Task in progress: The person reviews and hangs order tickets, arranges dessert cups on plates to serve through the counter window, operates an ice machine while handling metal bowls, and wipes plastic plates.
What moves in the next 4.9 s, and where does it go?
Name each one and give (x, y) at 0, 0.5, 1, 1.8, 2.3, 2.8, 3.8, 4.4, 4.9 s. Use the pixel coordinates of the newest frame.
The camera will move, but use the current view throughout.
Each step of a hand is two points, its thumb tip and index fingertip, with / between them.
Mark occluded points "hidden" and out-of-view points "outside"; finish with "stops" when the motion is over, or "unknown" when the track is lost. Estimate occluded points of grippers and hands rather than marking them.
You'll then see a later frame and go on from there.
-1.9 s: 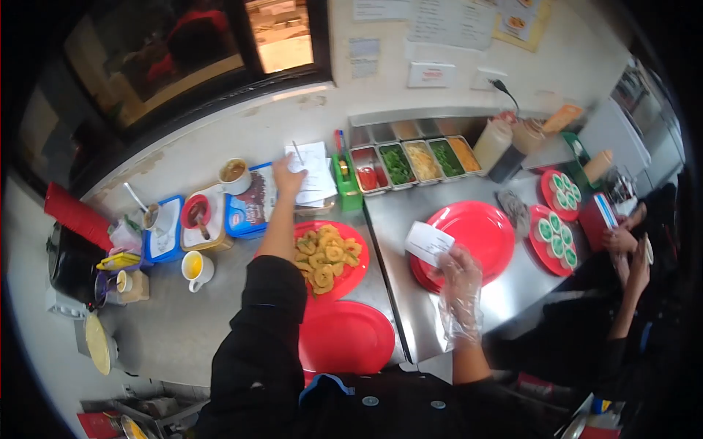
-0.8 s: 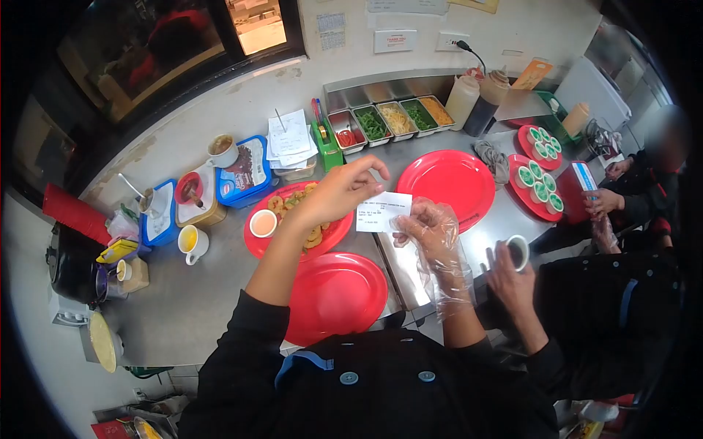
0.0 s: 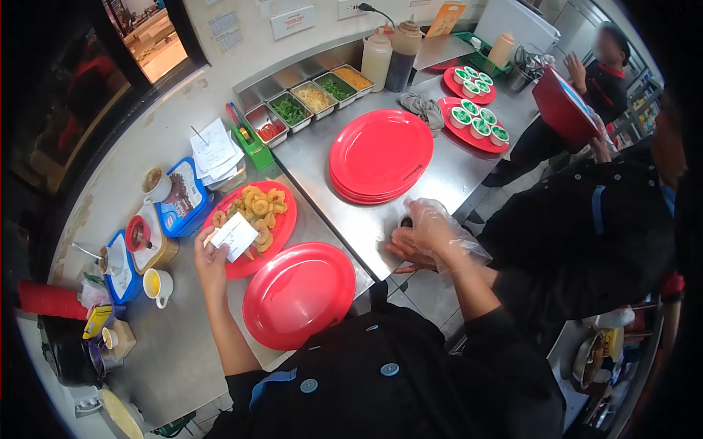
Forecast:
small printed order ticket: (234, 236) (212, 265) (201, 298) (214, 341) (208, 347) (235, 208) (451, 176) (419, 226) (343, 339)
white cup of dark sauce: (408, 225) (399, 231) (257, 133) (159, 64) (168, 62) (168, 62) hidden hidden hidden
red plate with five green dessert cups: (475, 124) (475, 124) (475, 124) (475, 124) (475, 124) (475, 124) (483, 137) (405, 106) (277, 158)
red plate with five green dessert cups: (470, 85) (470, 85) (470, 85) (470, 85) (470, 85) (470, 85) (470, 85) (473, 88) (485, 102)
black-framed sliding window pane: (77, 88) (77, 88) (77, 88) (77, 88) (70, 101) (43, 149) stops
left hand: (225, 245)/(213, 225) (204, 272)/(190, 257) (198, 308)/(182, 298) (216, 350)/(198, 347) (212, 356)/(196, 354) (224, 180)/(227, 180) (460, 147)/(455, 149) (388, 166)/(385, 175) (262, 301)/(271, 297)
right hand: (400, 228)/(409, 203) (399, 240)/(405, 217) (267, 145)/(261, 129) (157, 65)/(158, 59) (123, 92)/(124, 84) (350, 110)/(339, 108) (510, 150)/(509, 143) (468, 100)/(466, 100) (474, 106)/(476, 109)

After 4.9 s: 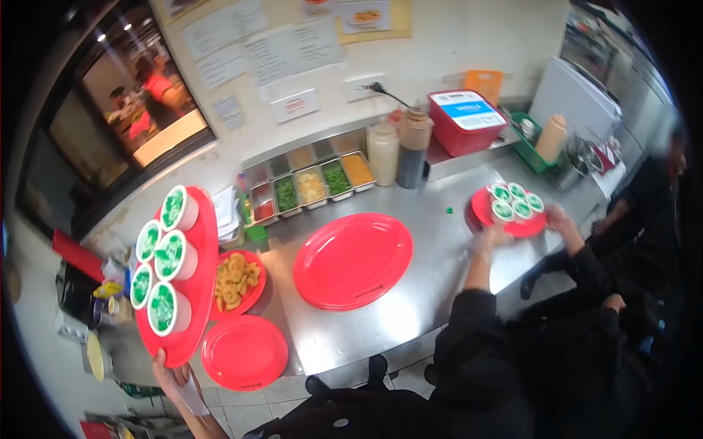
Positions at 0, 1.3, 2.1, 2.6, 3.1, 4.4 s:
small printed order ticket: (191, 393) (89, 328) (83, 288) (101, 231) (96, 279) (84, 329)
red plate with five green dessert cups: (176, 274) (88, 267) (91, 237) (130, 188) (177, 123) hidden
red plate with five green dessert cups: (510, 211) (137, 158) (116, 168) (116, 168) (116, 168) hidden
left hand: (153, 346)/(161, 347) (84, 304)/(89, 307) (82, 270)/(87, 272) (94, 202)/(104, 200) (94, 253)/(103, 249) (83, 328)/(80, 322)
right hand: (496, 215)/(501, 217) (177, 147)/(177, 146) (155, 151)/(157, 147) (136, 161)/(141, 161) (180, 130)/(183, 129) unknown

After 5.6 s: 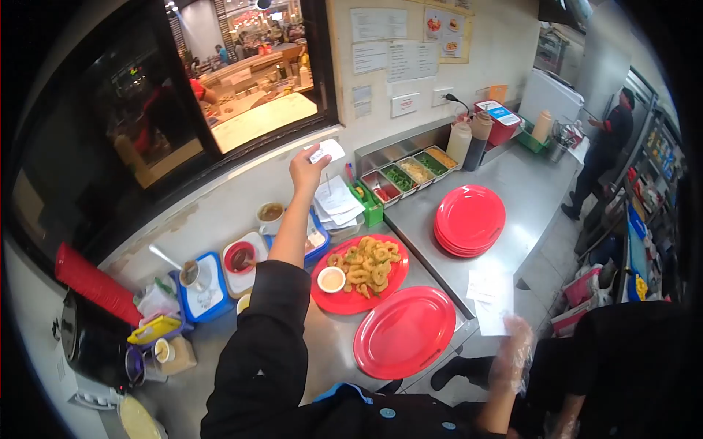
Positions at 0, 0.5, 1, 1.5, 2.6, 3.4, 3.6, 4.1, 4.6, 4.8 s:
small printed order ticket: (326, 151) (354, 203) hidden hidden hidden hidden hidden hidden hidden hidden
small printed order ticket: (484, 284) (463, 288) (521, 286) (545, 243) hidden hidden hidden hidden hidden hidden
handwritten white paper slip: (495, 308) (474, 312) (522, 314) (556, 279) (333, 203) (362, 190) (362, 190) hidden hidden hidden
stack of red oval plates: (470, 219) (470, 219) (470, 219) (470, 219) (470, 219) (472, 218) (484, 213) (510, 209) stops
left hand: (327, 157)/(318, 147) (368, 213)/(347, 190) (509, 277)/(514, 258) (540, 238)/(535, 233) (334, 199)/(324, 191) (459, 236)/(450, 230) (472, 231)/(467, 229) (528, 214)/(526, 201) (560, 320)/(565, 321) (557, 331)/(561, 334)
right hand: (507, 321)/(515, 316) (495, 319)/(497, 315) (540, 320)/(541, 316) (572, 285)/(569, 280) (503, 206)/(500, 208) (503, 207)/(501, 204) (516, 202)/(514, 197) (561, 253)/(561, 248) (485, 423)/(484, 427) outside

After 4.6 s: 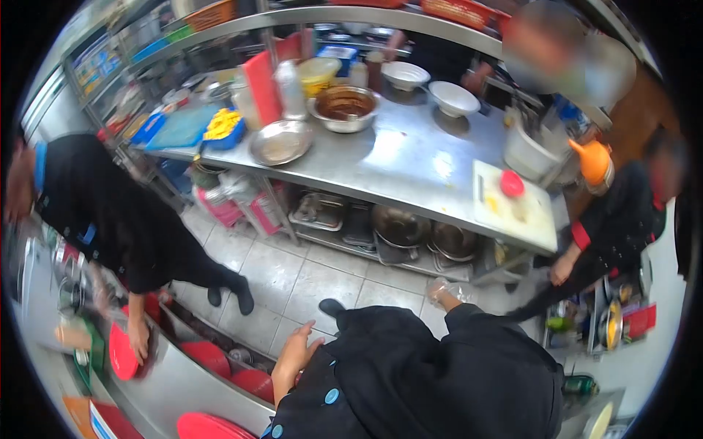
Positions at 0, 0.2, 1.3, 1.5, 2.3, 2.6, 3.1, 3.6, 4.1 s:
small red bowl: (512, 183) (512, 183) (345, 176) (286, 192) (174, 188) (190, 202) (191, 196) (162, 197) (87, 208)
left hand: (322, 340)/(314, 321) (334, 331)/(330, 313) (348, 226)/(336, 222) (278, 237)/(265, 235) (162, 187)/(145, 192) (146, 191)/(135, 206) (128, 197)/(126, 207) (109, 192)/(106, 199) (64, 214)/(61, 217)
right hand: (423, 292)/(426, 289) (463, 268)/(463, 270) (351, 170)/(350, 175) (291, 185)/(292, 190) (180, 190)/(180, 192) (195, 202)/(197, 203) (196, 198)/(198, 199) (167, 197)/(170, 197) (91, 205)/(92, 206)

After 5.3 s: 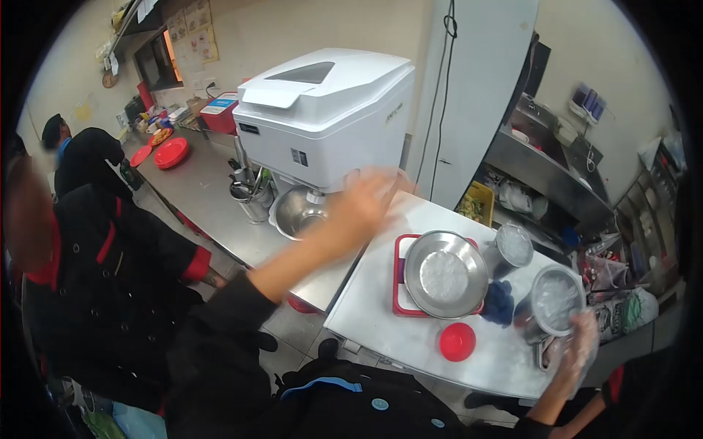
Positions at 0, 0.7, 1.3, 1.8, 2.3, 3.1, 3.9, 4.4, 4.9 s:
steel ice bucket with handle: (551, 303) hidden hidden (462, 159) (344, 262) (293, 204) stops
steel mixing bowl: (300, 212) (300, 212) (300, 212) (300, 212) (300, 212) (210, 210) (301, 230) (516, 177) (517, 164)

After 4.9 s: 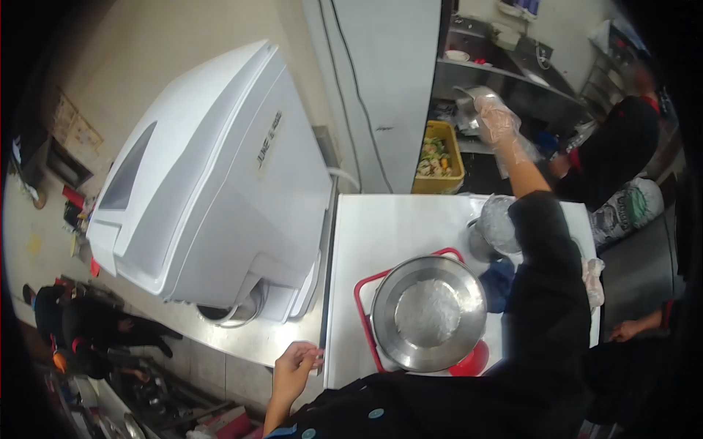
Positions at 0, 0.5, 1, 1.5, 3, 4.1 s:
steel mixing bowl: (479, 112) (395, 187) (279, 369) (147, 294) (157, 274) (157, 274)
gray wiping cloth: hidden hidden hidden hidden (120, 221) (125, 194)
left hand: (313, 349)/(314, 345) (322, 366)/(320, 360) (239, 373)/(250, 371) (141, 310)/(146, 311) (178, 383)/(181, 385) (103, 253)/(104, 250)
right hand: (479, 109)/(480, 106) (413, 153)/(416, 149) (297, 370)/(309, 360) (218, 373)/(223, 371) (133, 341)/(137, 341) (127, 195)/(129, 190)

